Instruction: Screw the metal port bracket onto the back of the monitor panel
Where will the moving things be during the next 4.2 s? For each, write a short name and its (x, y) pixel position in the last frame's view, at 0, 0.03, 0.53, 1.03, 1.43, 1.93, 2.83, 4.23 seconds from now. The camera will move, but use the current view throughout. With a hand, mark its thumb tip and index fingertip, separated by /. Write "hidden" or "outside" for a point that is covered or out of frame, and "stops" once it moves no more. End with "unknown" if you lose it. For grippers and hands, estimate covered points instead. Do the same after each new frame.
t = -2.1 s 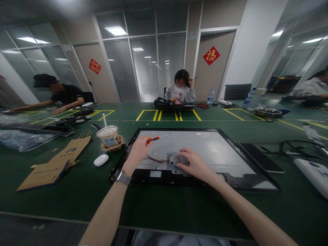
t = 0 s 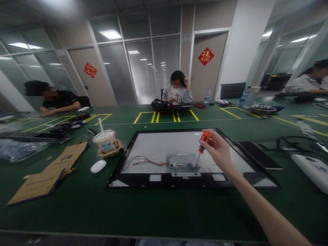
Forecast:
right hand: (201, 141)/(201, 131) (200, 141)/(200, 132) (196, 145)/(197, 136) stops

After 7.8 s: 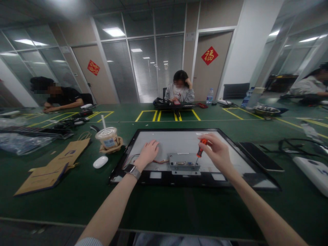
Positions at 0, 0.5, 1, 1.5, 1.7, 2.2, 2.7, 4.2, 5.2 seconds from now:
right hand: (200, 144)/(198, 140) (199, 144)/(198, 140) (200, 144)/(197, 141) (198, 146)/(197, 142) (199, 146)/(200, 146) (201, 144)/(197, 143) (203, 141)/(196, 140) stops

